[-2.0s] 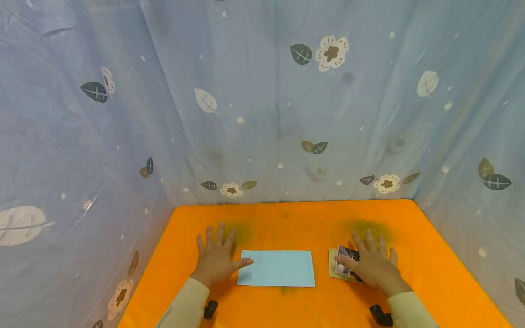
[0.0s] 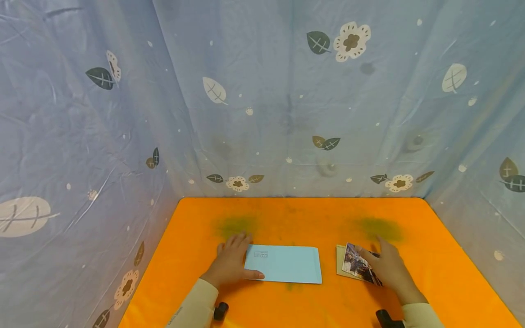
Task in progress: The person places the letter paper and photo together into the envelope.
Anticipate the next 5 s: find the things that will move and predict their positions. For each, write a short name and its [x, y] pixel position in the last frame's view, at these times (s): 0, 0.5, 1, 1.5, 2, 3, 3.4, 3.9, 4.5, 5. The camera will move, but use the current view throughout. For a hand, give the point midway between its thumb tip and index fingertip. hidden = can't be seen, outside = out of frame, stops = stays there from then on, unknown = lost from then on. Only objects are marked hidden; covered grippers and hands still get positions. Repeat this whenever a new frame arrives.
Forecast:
left hand: [259, 256] [266, 262] stops
right hand: [371, 240] [384, 250] [380, 263] [383, 265] [382, 264] [380, 263] [381, 269] [384, 268] [379, 268] [376, 265]

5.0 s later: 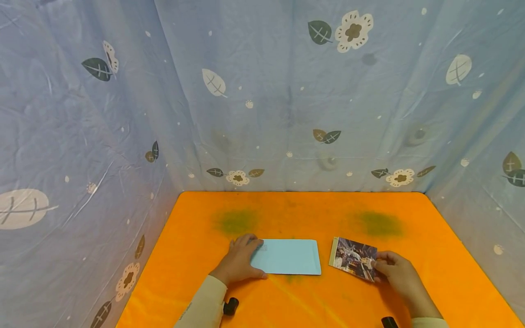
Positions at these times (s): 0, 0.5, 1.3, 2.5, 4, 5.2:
dark glossy photo: [356, 260] [352, 255] [344, 255] [337, 264] [330, 263] [324, 262]
right hand: [376, 260] [373, 256] [365, 257] [355, 264] [347, 260] [341, 262]

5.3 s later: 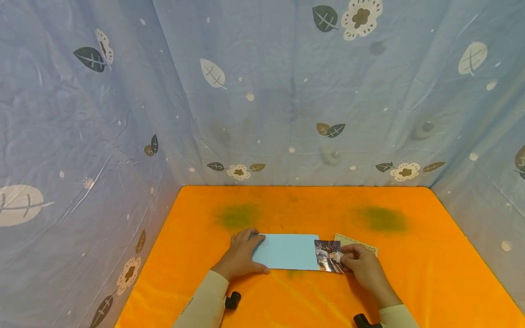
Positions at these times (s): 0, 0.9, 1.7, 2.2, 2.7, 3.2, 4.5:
right hand: [344, 256] [339, 256] [334, 256] [332, 257] [330, 257] [328, 257] [324, 256]

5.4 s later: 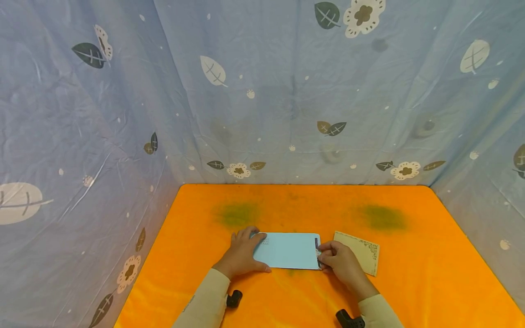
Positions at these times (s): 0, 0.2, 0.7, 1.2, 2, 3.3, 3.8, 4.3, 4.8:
right hand: [320, 255] [320, 256] [319, 254] [319, 253] [320, 252] [339, 244] [351, 242] [363, 240] [371, 240]

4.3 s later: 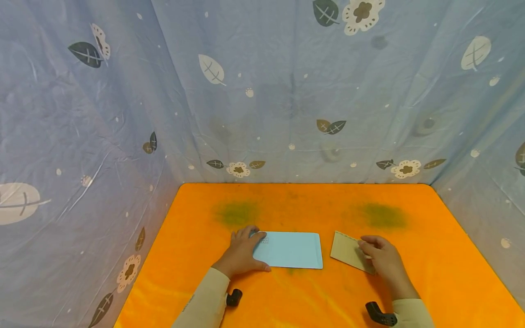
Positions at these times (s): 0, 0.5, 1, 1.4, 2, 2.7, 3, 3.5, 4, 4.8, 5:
tan letter paper: [354, 251] [355, 252] [356, 252] [355, 251] [344, 251] [340, 252] [340, 252] [339, 251] [341, 249] [339, 251] [338, 254]
right hand: [363, 239] [370, 239] [381, 237] [380, 239] [369, 245] [363, 250] stops

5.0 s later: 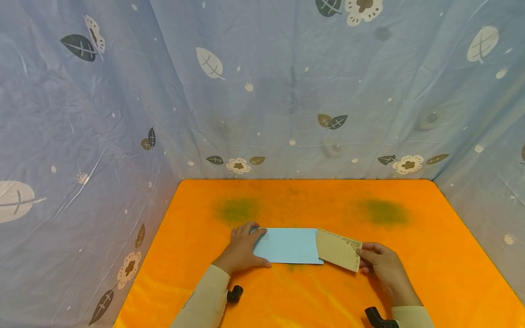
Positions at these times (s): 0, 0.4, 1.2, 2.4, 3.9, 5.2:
tan letter paper: [339, 251] [336, 252] [334, 252] [330, 250] [327, 250] [325, 250]
right hand: [362, 249] [358, 251] [356, 247] [352, 246] [343, 247] [337, 249]

